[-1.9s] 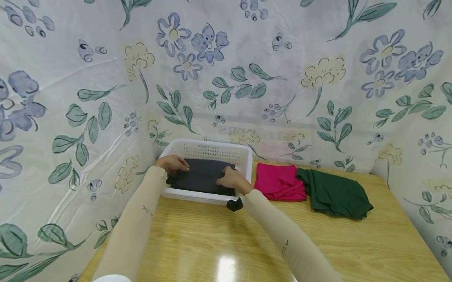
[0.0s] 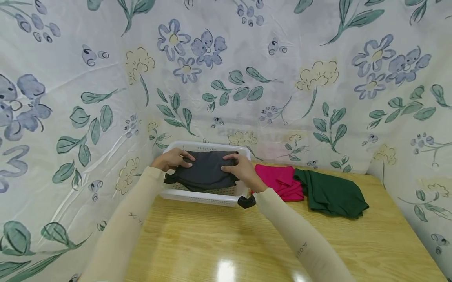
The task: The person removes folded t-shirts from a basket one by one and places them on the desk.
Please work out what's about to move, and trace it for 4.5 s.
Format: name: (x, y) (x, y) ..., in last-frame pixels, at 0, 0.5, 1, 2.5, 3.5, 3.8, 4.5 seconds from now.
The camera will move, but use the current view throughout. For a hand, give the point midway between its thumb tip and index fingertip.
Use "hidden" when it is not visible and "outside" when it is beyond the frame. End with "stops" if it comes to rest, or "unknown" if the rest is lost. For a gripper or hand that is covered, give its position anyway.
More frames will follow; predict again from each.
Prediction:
folded dark gray t-shirt: (206, 169) (213, 168) (222, 166) (266, 178) (295, 201) (302, 210) (303, 223)
left hand: (183, 162) (187, 160) (194, 157) (232, 169) (259, 190) (265, 198) (266, 211)
right hand: (211, 163) (219, 161) (230, 159) (275, 172) (304, 195) (309, 205) (310, 217)

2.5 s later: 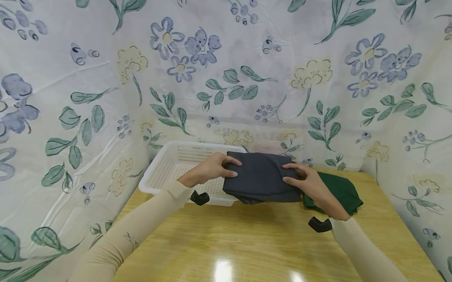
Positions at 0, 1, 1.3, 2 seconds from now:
folded dark gray t-shirt: (262, 177) (290, 200) (297, 208) (299, 221)
left hand: (228, 168) (255, 189) (261, 197) (262, 210)
right hand: (271, 171) (299, 194) (304, 203) (306, 215)

